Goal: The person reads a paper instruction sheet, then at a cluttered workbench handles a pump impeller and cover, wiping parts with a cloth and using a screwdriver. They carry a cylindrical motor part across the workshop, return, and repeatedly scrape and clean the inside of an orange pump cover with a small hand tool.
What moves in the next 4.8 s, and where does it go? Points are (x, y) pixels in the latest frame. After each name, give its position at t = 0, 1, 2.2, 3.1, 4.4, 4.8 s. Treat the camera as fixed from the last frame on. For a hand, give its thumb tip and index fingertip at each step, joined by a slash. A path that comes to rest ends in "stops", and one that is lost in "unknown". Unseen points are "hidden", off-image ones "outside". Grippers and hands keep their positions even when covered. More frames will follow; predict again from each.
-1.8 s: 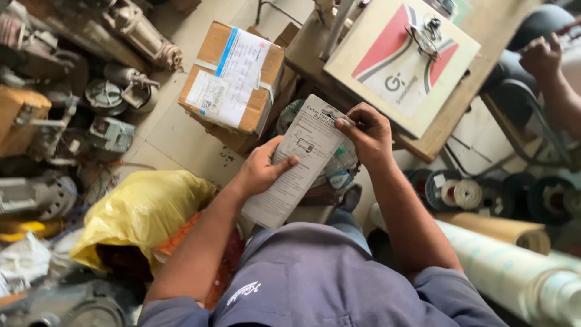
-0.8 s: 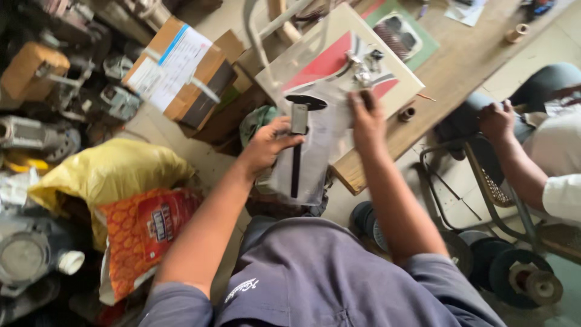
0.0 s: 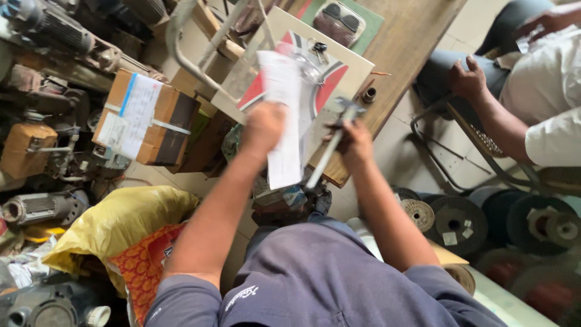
clear plastic package with instruction sheet: (284, 118) (276, 104) (276, 104) hidden hidden hidden
vernier caliper: (332, 144) (485, 102) hidden hidden hidden hidden
left hand: (281, 111)/(279, 111) (267, 124)/(250, 108) (106, 252)/(114, 251) (59, 155)/(65, 159) outside outside
right hand: (352, 119)/(345, 114) (513, 93)/(515, 94) (112, 165)/(114, 152) (123, 109)/(140, 109) outside outside

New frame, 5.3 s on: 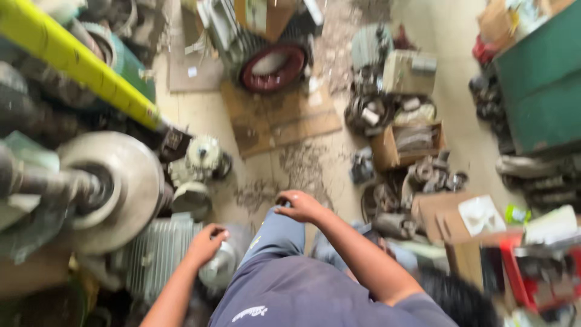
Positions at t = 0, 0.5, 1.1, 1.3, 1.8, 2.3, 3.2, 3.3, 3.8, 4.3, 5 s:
left hand: (231, 230)/(228, 227) (269, 81)/(267, 80) outside outside outside outside outside outside outside outside outside
right hand: (276, 212)/(279, 203) (323, 114)/(326, 113) (371, 12)/(372, 14) outside outside outside outside outside outside outside outside

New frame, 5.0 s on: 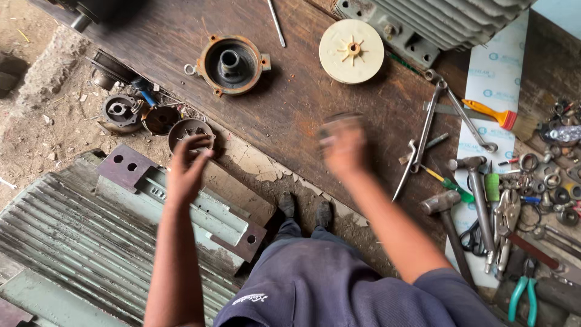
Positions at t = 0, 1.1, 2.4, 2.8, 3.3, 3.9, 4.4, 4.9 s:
dirty grey-brown cloth: (338, 129) (297, 177) (344, 100) (320, 51) (291, 24) (366, 30) (506, 40) (418, 31)
orange pump cover: (231, 64) (252, 51) (153, 231) (168, 234) (187, 224) (300, 151) (388, 117) (386, 118)
long green-handled screwdriver: (275, 20) (275, 20) (275, 20) (275, 20) (275, 20) (275, 20) (275, 20) outside
left hand: (209, 151)/(202, 135) (263, 56)/(242, 30) (149, 241)/(133, 227) (165, 243)/(148, 228) (186, 236)/(166, 219) (302, 171)/(285, 145) (381, 136)/(372, 110) outside
right hand: (331, 139)/(326, 130) (303, 188)/(293, 179) (328, 109)/(334, 86) (296, 65)/(295, 48) (275, 41)/(268, 30) (363, 44)/(360, 20) (505, 50)/(517, 27) (423, 45)/(430, 15)

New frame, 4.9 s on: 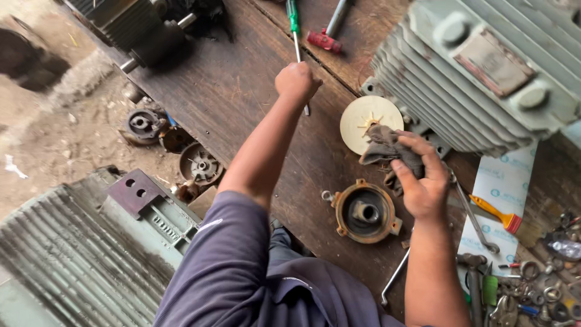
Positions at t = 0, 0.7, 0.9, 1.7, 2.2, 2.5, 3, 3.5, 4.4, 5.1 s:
dirty grey-brown cloth: (392, 154) (338, 101) (307, 104) (180, 154) (243, 63) (170, 111) (203, 178) (255, 223) (399, 324) (398, 287)
orange pump cover: (365, 213) (365, 213) (365, 213) (365, 213) (365, 213) (365, 213) (365, 213) (365, 213) (369, 208) (336, 221)
long green-handled screwdriver: (297, 47) (248, 45) (219, 37) (130, 32) (163, 55) (145, 54) (198, 76) (264, 77) (266, 116) (266, 116)
left hand: (317, 77)/(305, 77) (250, 69)/(242, 75) (216, 64)/(218, 64) (141, 94)/(142, 87) (163, 150)/(163, 143) (143, 159)/(143, 151) (181, 148)/(177, 140) (246, 115)/(241, 108) (371, 233)/(369, 195) (325, 231)/(311, 190)
right hand: (398, 162)/(406, 140) (321, 107)/(329, 84) (290, 112)/(291, 96) (186, 153)/(178, 152) (236, 79)/(236, 67) (170, 125)/(159, 119) (213, 189)/(186, 181) (269, 238)/(246, 233) outside/(412, 311) (397, 289)/(410, 274)

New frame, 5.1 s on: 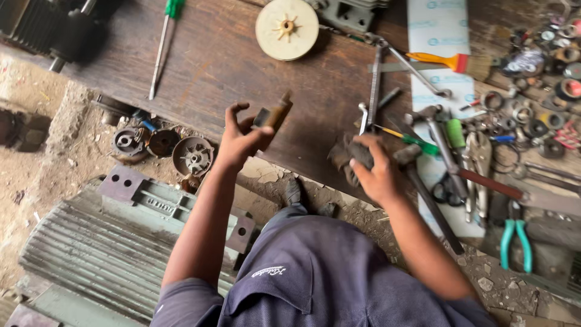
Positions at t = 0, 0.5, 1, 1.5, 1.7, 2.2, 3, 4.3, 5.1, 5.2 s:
dirty grey-brown cloth: (352, 157) (347, 79) stops
orange pump cover: (274, 121) (275, 146) (305, 152) (293, 144) (290, 139) (294, 131) (311, 136) stops
small green sandpaper piece: (455, 133) (455, 133) (455, 133) (455, 133) (455, 133) (399, 157) (323, 146) (315, 149) (326, 143) (307, 161)
left hand: (265, 131)/(248, 106) (243, 133)/(271, 135) (282, 137)/(283, 133) (276, 125)/(274, 123) (268, 124)/(272, 124) (283, 162)/(257, 146) (297, 129)/(297, 105) (297, 131)/(299, 108) stops
right hand: (354, 161)/(358, 140) (297, 134)/(295, 120) (323, 150)/(332, 139) (394, 168)/(407, 158) (432, 147)/(452, 135) (401, 164)/(403, 160) (330, 156)/(323, 146) (323, 161)/(316, 152) (331, 159)/(322, 150) (325, 164)/(315, 156)

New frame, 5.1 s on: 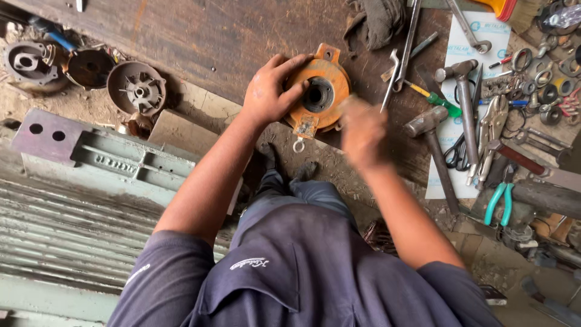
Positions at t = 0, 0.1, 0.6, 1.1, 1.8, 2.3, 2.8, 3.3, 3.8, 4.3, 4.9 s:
small green sandpaper piece: (346, 105) (321, 126) (346, 108) (318, 134) (344, 114) (326, 129) (340, 117) (324, 112) (341, 97) (325, 110) (350, 90)
left hand: (304, 84)/(305, 53) (304, 85)/(308, 55) (305, 86)/(307, 55) (305, 86)/(308, 55) (305, 88)/(308, 56) (307, 86)/(309, 54) (306, 83)/(309, 52) (307, 74)/(294, 42) (308, 78)/(301, 50) stops
right hand: (343, 123)/(335, 112) (336, 128)/(327, 119) (346, 122)/(337, 112) (332, 135)/(325, 125) (344, 122)/(337, 111) (334, 133)/(330, 121) (343, 128)/(339, 115) (325, 128)/(317, 116) (338, 114)/(330, 104) (334, 119)/(324, 111) (341, 106)/(333, 99)

